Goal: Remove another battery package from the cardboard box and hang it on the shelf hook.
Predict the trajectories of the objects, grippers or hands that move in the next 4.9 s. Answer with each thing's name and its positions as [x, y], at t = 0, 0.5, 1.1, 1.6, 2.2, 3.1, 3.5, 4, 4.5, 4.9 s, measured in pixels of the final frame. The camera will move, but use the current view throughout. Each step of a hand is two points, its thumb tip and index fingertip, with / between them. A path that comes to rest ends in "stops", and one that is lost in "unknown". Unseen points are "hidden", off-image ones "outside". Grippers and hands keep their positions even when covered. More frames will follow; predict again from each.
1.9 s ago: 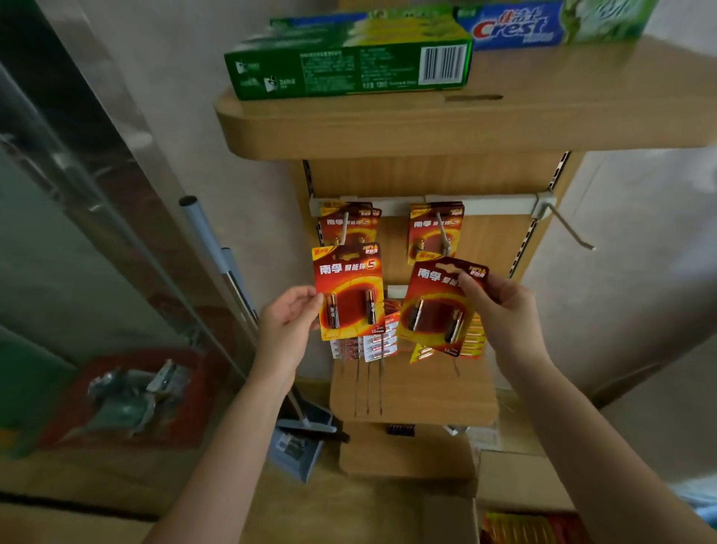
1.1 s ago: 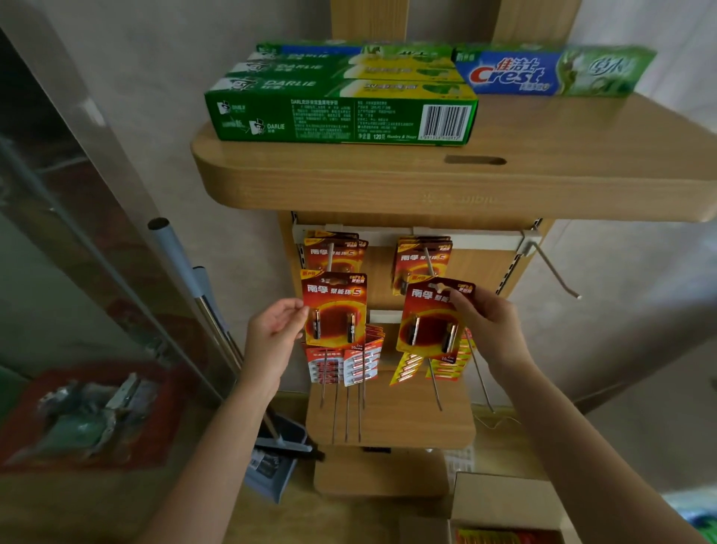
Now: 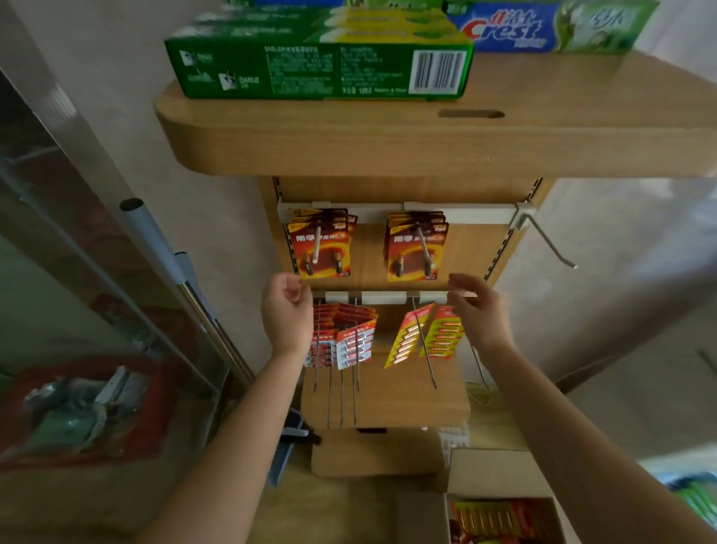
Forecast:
red two-battery pack: hidden hidden outside outside outside outside [488, 534] [519, 528] [500, 497] [358, 377]
red two-battery pack: hidden [449, 537] [449, 537] [449, 537] [454, 533] [503, 531] [501, 518] [529, 491] [505, 419] [434, 338]
left hand: [306, 285]/[301, 277] [427, 446]/[425, 441] outside [474, 527]/[477, 527] outside/[452, 529] outside/[457, 539] [479, 522]/[473, 517] [496, 514]/[494, 510] [455, 470]/[458, 472] [334, 350]/[330, 352]
right hand: [448, 292]/[446, 276] [527, 464]/[519, 453] outside outside/[485, 540] [473, 533]/[474, 531] [505, 536]/[507, 527] [510, 522]/[512, 519] [549, 499]/[552, 495] [553, 421]/[543, 410] [460, 319]/[454, 318]

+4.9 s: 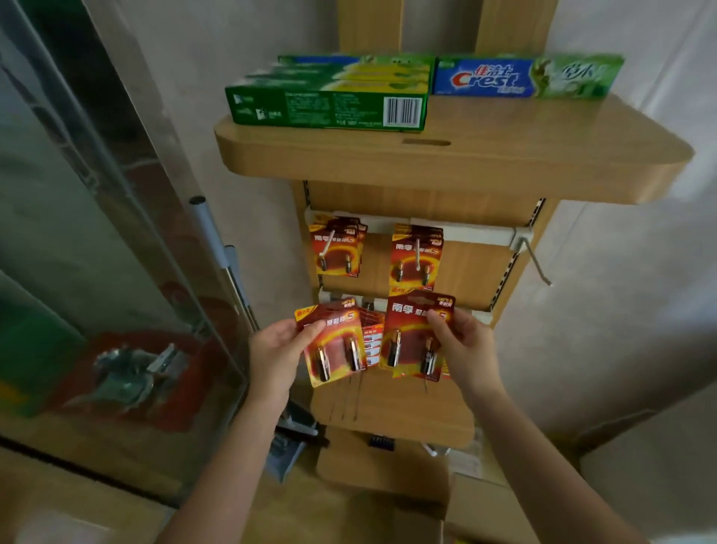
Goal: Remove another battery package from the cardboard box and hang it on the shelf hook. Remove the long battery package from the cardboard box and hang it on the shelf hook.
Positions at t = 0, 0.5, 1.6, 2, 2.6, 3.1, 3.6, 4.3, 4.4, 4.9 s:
red two-battery pack: [333, 342] [313, 284] [330, 252] stops
red two-battery pack: [416, 333] [403, 294] [412, 266] stops
left hand: [321, 322]/[319, 324] [307, 264]/[303, 267] [327, 235]/[320, 241] [330, 280]/[318, 271] [498, 508]/[492, 514] outside outside/[496, 541] outside outside outside
right hand: [429, 311]/[425, 310] [419, 275]/[419, 275] [425, 247]/[426, 252] [444, 299]/[452, 282] [604, 539]/[589, 522] outside outside outside outside outside

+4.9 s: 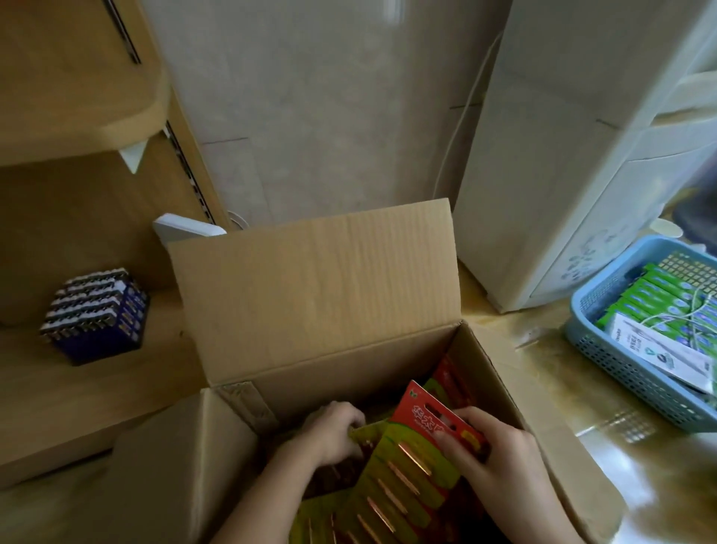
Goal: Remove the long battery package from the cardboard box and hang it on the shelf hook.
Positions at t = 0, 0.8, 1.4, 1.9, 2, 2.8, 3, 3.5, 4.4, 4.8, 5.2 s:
long yellow-red battery pack: [364, 443] [42, 282] hidden hidden hidden outside outside outside stops
long yellow-red battery pack: [401, 477] [232, 295] hidden hidden outside outside outside outside stops
long yellow-red battery pack: hidden hidden hidden hidden hidden hidden hidden hidden [348, 529] [352, 529] [384, 474]
left hand: [365, 443]/[362, 440] [36, 303]/[18, 272] unknown
right hand: [427, 433]/[437, 425] [193, 113]/[165, 115] unknown

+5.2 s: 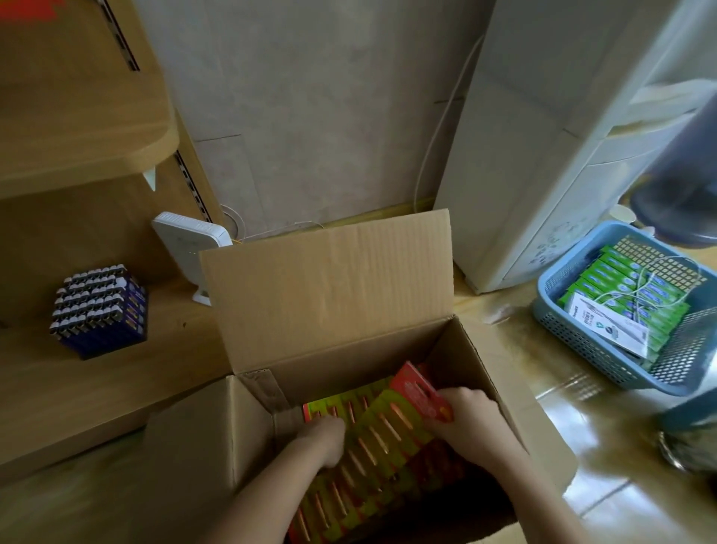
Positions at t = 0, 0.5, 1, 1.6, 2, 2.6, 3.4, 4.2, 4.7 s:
long yellow-red battery pack: [342, 507] [379, 485] [320, 396] hidden hidden hidden outside outside outside
long yellow-red battery pack: [387, 437] [493, 404] [491, 247] outside outside outside outside outside outside
left hand: [332, 437]/[337, 432] [365, 470]/[368, 453] [315, 373]/[325, 375] unknown
right hand: [420, 414]/[425, 415] [508, 379]/[514, 379] [555, 209]/[533, 226] unknown

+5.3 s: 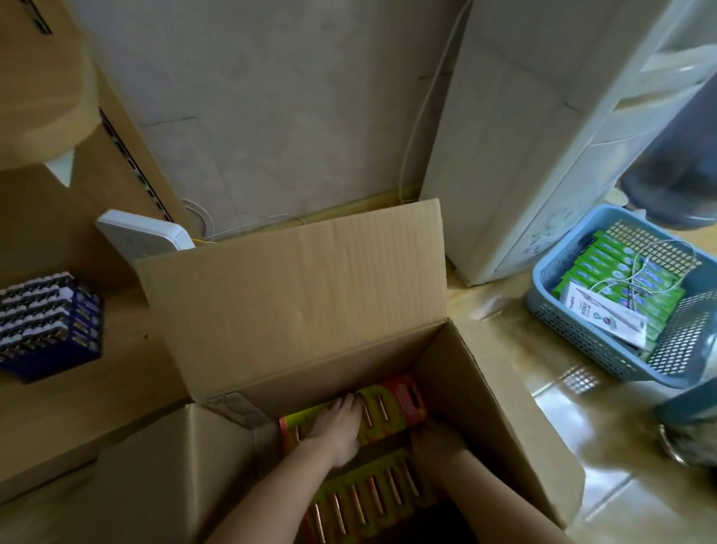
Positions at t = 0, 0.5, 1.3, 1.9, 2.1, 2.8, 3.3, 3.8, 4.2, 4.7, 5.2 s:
long yellow-red battery pack: [353, 419] [349, 435] [318, 443] outside hidden hidden hidden hidden hidden hidden hidden
long yellow-red battery pack: [370, 499] [382, 489] [355, 510] hidden hidden hidden hidden hidden hidden hidden hidden
left hand: [352, 431]/[358, 387] [342, 434]/[350, 391] [313, 425]/[303, 422] outside unknown
right hand: [419, 440]/[418, 426] [430, 447]/[424, 430] [390, 458]/[393, 454] unknown

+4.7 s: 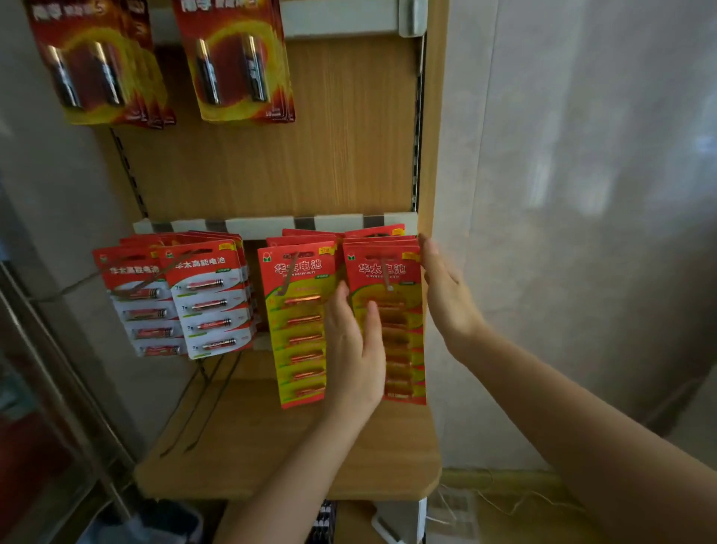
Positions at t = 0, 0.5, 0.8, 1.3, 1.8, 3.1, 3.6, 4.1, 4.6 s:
long yellow-red battery pack: [303, 323] [304, 311] [301, 309] [296, 295] [296, 295] [296, 295] [296, 299] [301, 297] [312, 307]
long yellow-red battery pack: [390, 320] [390, 308] [388, 306] [384, 303] [378, 290] stops
left hand: [373, 300]/[353, 272] [354, 231]/[341, 230] [342, 229]/[346, 233] [340, 234]/[357, 238] [340, 227]/[356, 224] [255, 300]/[256, 282] [259, 225]/[283, 244] [262, 227]/[284, 231] [216, 355]/[231, 349]
right hand: [423, 235]/[395, 243] [420, 214]/[391, 224] [425, 227]/[387, 239] [436, 226]/[395, 233] [428, 225]/[392, 243] [315, 298]/[337, 273] [314, 275]/[332, 263] [317, 276]/[330, 263] [317, 383]/[313, 364]

